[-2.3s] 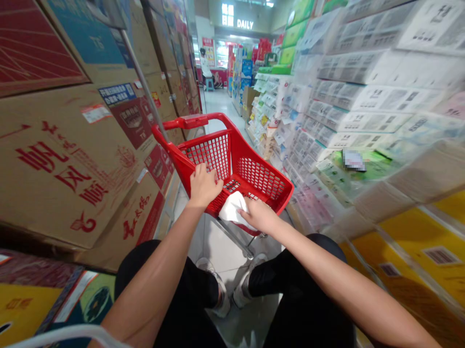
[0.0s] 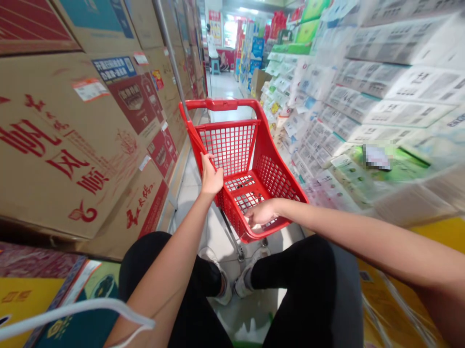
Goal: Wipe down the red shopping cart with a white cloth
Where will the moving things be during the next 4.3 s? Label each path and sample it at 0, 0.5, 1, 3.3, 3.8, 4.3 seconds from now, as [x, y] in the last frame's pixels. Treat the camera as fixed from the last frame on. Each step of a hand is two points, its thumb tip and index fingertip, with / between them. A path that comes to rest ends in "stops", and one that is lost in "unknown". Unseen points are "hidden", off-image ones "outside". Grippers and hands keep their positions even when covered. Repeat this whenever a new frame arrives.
red shopping cart: [243, 174] [243, 174] [243, 173] [243, 165] stops
white cloth: [254, 223] [249, 221] [244, 218] hidden [249, 196] [255, 212]

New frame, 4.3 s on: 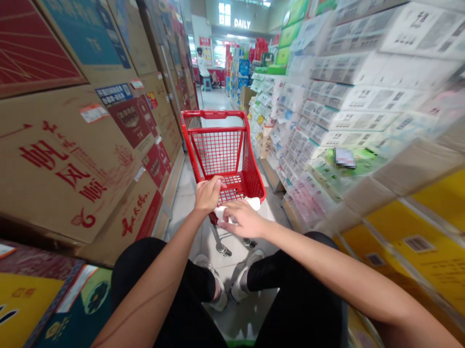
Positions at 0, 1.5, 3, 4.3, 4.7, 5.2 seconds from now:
red shopping cart: [224, 168] [218, 171] [216, 163] [231, 156] [234, 161] [235, 159]
white cloth: [236, 208] [237, 209] [216, 202] [216, 187] [232, 192] [217, 187]
left hand: [218, 180]/[225, 181] [225, 201]/[221, 205] [215, 178]/[222, 182] [213, 177]/[214, 166] [212, 179]/[212, 167] [218, 175]/[212, 164]
right hand: [222, 218]/[228, 216] [239, 212]/[247, 205] [214, 205]/[221, 199] [219, 189]/[222, 187] [238, 194]/[241, 192] [218, 191]/[222, 189]

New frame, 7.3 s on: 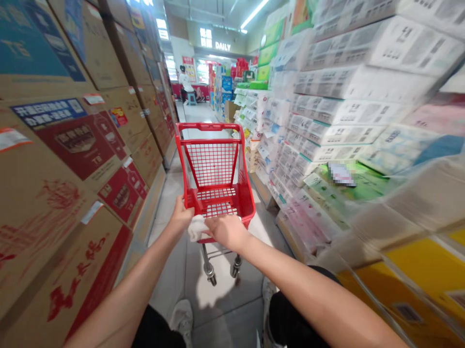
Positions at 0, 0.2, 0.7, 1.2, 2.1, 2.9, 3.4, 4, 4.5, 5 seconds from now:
red shopping cart: [215, 184] [214, 184] [217, 191] [226, 188] [232, 194] [229, 198] [229, 200] [228, 198] [228, 196] [231, 194]
white cloth: [198, 228] [211, 226] [199, 238] [182, 236] [189, 242] [188, 245] [230, 218] [200, 240] [235, 218] [206, 237]
left hand: [200, 208]/[191, 194] [187, 210]/[185, 193] [178, 210]/[181, 193] [174, 217]/[173, 204] [175, 212]/[165, 194] [160, 214]/[161, 197] [159, 213]/[159, 196] [159, 214]/[158, 196] [162, 213]/[160, 196] [167, 213]/[166, 194]
right hand: [205, 232]/[211, 227] [218, 230]/[223, 225] [207, 244]/[211, 237] [185, 249]/[192, 237] [202, 246]/[205, 238] [198, 246]/[206, 238] [236, 215]/[240, 214] [201, 232]/[211, 232] [233, 205]/[239, 212] [207, 221]/[216, 223]

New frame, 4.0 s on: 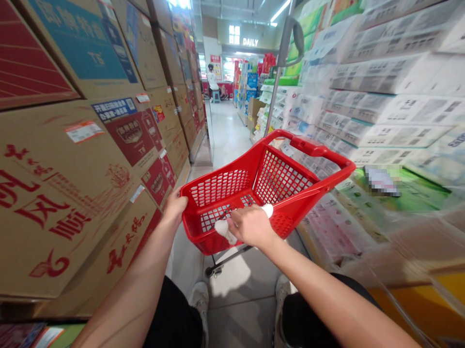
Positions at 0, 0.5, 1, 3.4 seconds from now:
white cloth: [227, 229] [259, 213] [231, 227] [231, 228]
right hand: [228, 221]/[236, 223] [258, 201]/[263, 208] [233, 212]/[240, 216] [230, 218]/[239, 218]

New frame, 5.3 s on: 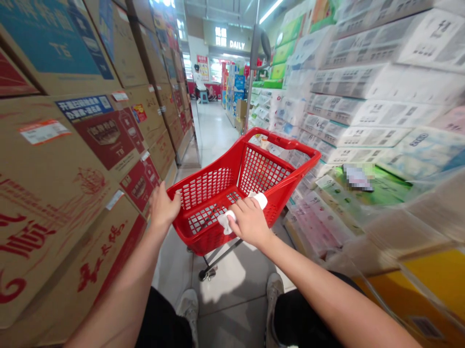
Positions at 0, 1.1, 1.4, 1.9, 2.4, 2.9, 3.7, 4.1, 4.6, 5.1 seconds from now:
white cloth: [231, 219] [233, 209] [264, 193] [258, 198] [245, 203] [248, 201] [219, 211] [258, 200] [253, 199] [234, 202]
right hand: [227, 218]/[231, 214] [234, 210]/[237, 201] [260, 190]/[262, 191] [251, 194]/[256, 196] [242, 200]/[246, 200] [244, 198]/[252, 198] [215, 222]/[220, 207] [258, 188]/[263, 194] [255, 191]/[261, 195] [232, 210]/[235, 200]

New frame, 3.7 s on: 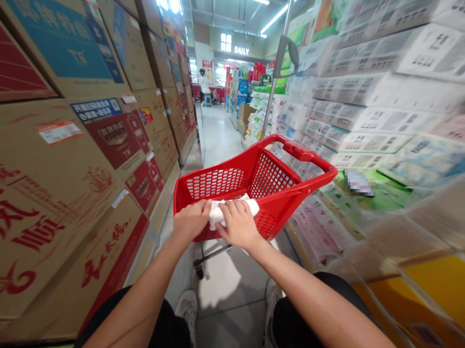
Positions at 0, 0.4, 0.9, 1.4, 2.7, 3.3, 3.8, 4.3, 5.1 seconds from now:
red shopping cart: [246, 191] [245, 193] [247, 194] [244, 193] [216, 195] [207, 192] [215, 186] stops
white cloth: [222, 212] [260, 202] [256, 201] [237, 204] [268, 194] [221, 229] [193, 236] [281, 159] [199, 212]
left hand: [209, 203]/[206, 205] [208, 204]/[204, 209] [204, 205]/[199, 209] [229, 205]/[222, 209] [220, 201]/[219, 202] [185, 195]/[181, 204] [208, 208]/[210, 209] [210, 209]/[206, 213] [167, 200]/[167, 212]
right hand: [218, 222]/[223, 208] [260, 190]/[265, 196] [257, 193]/[263, 198] [235, 211]/[238, 201] [273, 188]/[274, 187] [237, 230]/[228, 214] [211, 239]/[200, 218] [288, 169]/[279, 157] [192, 213]/[204, 196]

